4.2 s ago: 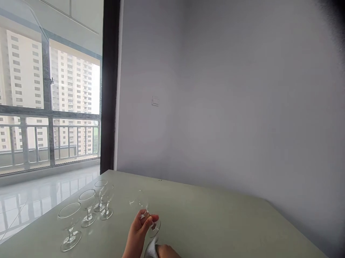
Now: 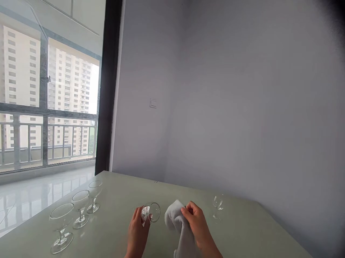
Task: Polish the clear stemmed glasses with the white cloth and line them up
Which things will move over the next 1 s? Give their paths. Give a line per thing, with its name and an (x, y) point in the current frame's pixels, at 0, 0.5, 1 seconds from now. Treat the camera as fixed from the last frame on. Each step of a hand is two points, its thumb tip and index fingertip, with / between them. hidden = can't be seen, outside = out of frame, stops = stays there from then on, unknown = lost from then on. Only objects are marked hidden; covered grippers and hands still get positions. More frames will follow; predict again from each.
clear stemmed glass: (151, 213) (159, 215) (166, 220)
white cloth: (180, 226) (161, 224) (165, 242)
left hand: (149, 214)/(148, 212) (149, 222)/(153, 216) (156, 223)/(161, 215)
right hand: (182, 207)/(191, 215) (159, 250)/(150, 223) (168, 225)/(166, 218)

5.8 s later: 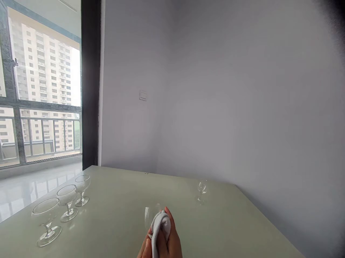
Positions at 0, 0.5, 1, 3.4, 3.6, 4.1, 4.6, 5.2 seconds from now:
clear stemmed glass: hidden (150, 214) (143, 211) hidden (142, 207) (146, 211) (143, 210) (141, 208)
white cloth: hidden (156, 234) hidden (151, 239) (159, 254) (168, 238) (161, 245) outside

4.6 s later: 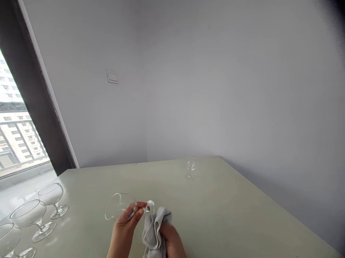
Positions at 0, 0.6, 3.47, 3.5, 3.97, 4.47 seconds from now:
clear stemmed glass: (128, 207) (127, 205) (197, 171) stops
clear stemmed glass: (8, 242) (8, 242) (8, 242) (8, 242) (16, 247) (88, 227)
white cloth: (155, 231) (139, 251) hidden hidden (136, 243) (157, 233)
left hand: (144, 209)/(145, 207) (140, 207)/(138, 208) (16, 254)/outside (15, 256)/outside (32, 239)/(25, 241) (93, 224)/(95, 218)
right hand: (156, 219)/(155, 227) outside/(133, 246) unknown

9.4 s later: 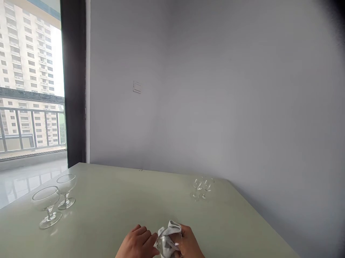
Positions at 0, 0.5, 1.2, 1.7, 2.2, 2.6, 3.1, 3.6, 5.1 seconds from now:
clear stemmed glass: (163, 244) (163, 237) (138, 209) (149, 215) (144, 213) (139, 212) (143, 218) (126, 216) (107, 211)
white cloth: hidden hidden (166, 224) (156, 206) (144, 211) (136, 214) (145, 219) (164, 216) (146, 230)
left hand: (160, 250)/(156, 241) (150, 235)/(154, 229) (139, 208)/(143, 213) (148, 220)/(152, 231) (143, 215)/(146, 224) (139, 211)/(135, 207) (145, 217)/(147, 224) (133, 210)/(136, 214) (127, 204)/(124, 210)

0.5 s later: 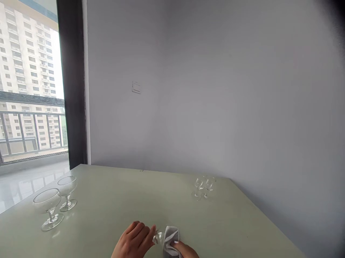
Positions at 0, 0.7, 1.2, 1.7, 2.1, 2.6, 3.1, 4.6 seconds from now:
clear stemmed glass: (164, 238) (138, 210) (150, 216) (144, 214) (139, 213) (144, 219) (127, 218) (107, 213)
white cloth: hidden (166, 225) (157, 207) (144, 212) (136, 215) (145, 220) (165, 217) (147, 232)
left hand: (150, 237)/(155, 230) (139, 209)/(144, 214) (149, 221)/(153, 232) (143, 216)/(147, 225) (139, 212)/(136, 208) (145, 218)/(148, 225) (134, 211)/(136, 215) (126, 206)/(124, 211)

